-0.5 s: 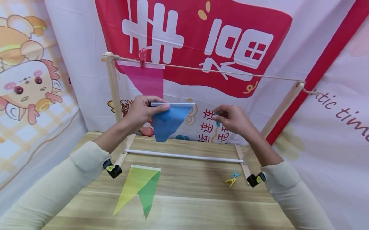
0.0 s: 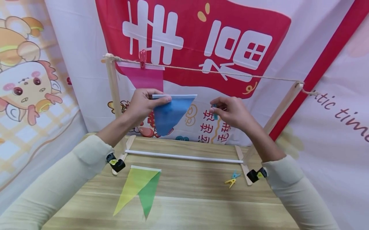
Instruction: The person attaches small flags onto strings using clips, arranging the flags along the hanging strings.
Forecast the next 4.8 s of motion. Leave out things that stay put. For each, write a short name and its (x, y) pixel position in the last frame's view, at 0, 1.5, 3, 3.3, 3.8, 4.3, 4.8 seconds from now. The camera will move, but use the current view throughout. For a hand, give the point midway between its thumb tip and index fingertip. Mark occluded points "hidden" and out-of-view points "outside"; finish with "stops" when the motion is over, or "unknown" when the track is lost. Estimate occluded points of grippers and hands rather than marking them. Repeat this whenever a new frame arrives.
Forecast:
blue triangular flag: (172, 112) (175, 97) (179, 89) (180, 88) (179, 87) stops
light blue clothespin: (215, 114) (208, 88) (194, 66) (192, 62) (186, 61) (184, 64) (183, 66)
left hand: (167, 96) (167, 82) (170, 76) (171, 75) (170, 74) stops
right hand: (206, 108) (198, 83) (189, 53) (188, 48) (182, 46) (179, 48) (178, 52)

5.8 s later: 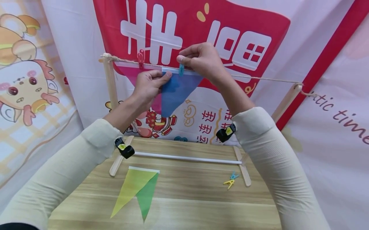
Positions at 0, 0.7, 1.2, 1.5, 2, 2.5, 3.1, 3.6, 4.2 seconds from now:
left hand: (168, 73) (169, 76) (167, 81) (164, 83) (160, 87) (160, 91) (161, 94) (161, 98) (162, 102)
right hand: (175, 55) (179, 57) (186, 55) (190, 54) (194, 55) (195, 62) (199, 71) (204, 84) (209, 101)

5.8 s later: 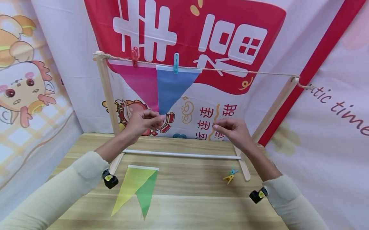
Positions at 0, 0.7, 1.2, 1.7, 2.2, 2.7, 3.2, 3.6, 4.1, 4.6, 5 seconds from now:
left hand: (161, 118) (158, 127) (153, 135) (148, 140) (146, 145) (144, 152) (143, 160) (141, 165) (139, 167) stops
right hand: (211, 126) (213, 137) (215, 144) (219, 152) (223, 160) (224, 168) (223, 174) (223, 177) (221, 179) (219, 179) (218, 176)

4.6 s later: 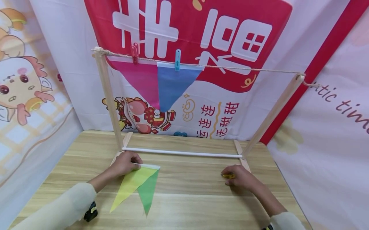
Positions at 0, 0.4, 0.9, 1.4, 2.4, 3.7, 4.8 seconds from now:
yellow triangular flag: (133, 180) (132, 179) (131, 181) (131, 179) (148, 168) (167, 142) (178, 129)
yellow clothespin: (228, 176) (226, 175) (227, 176) (226, 174) (224, 162) (225, 139) (226, 120)
left hand: (139, 165) (138, 165) (137, 165) (138, 165) (148, 156) (164, 133) (173, 116)
right hand: (220, 178) (219, 175) (219, 172) (219, 169) (218, 159) (219, 137) (219, 117)

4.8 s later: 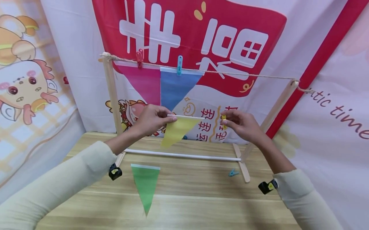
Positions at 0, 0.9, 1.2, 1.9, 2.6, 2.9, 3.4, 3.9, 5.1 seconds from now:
yellow triangular flag: (179, 129) (184, 116) (188, 111) (193, 105) (202, 101) (206, 98) (211, 93) (214, 90) (215, 88)
yellow clothespin: (224, 122) (224, 110) (225, 106) (226, 96) (225, 85) (225, 80) (225, 70) (225, 65) (224, 69)
left hand: (174, 118) (181, 105) (183, 101) (186, 92) (195, 85) (199, 83) (200, 79) (203, 77) (204, 75)
right hand: (218, 120) (218, 107) (218, 102) (219, 92) (219, 80) (219, 74) (220, 62) (222, 56) (219, 57)

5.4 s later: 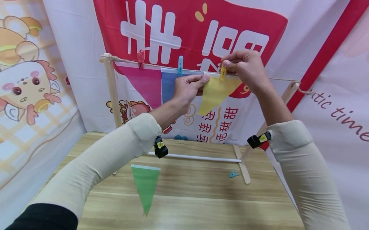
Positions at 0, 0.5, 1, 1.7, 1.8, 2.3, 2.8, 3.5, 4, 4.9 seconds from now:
left hand: (205, 76) (205, 77) (205, 80) (196, 86) (195, 87) (191, 91) (189, 97) (187, 105) (187, 112) (181, 125)
right hand: (218, 60) (218, 64) (220, 61) (231, 57) (233, 57) (235, 60) (232, 71) (226, 96) (221, 108) (215, 126)

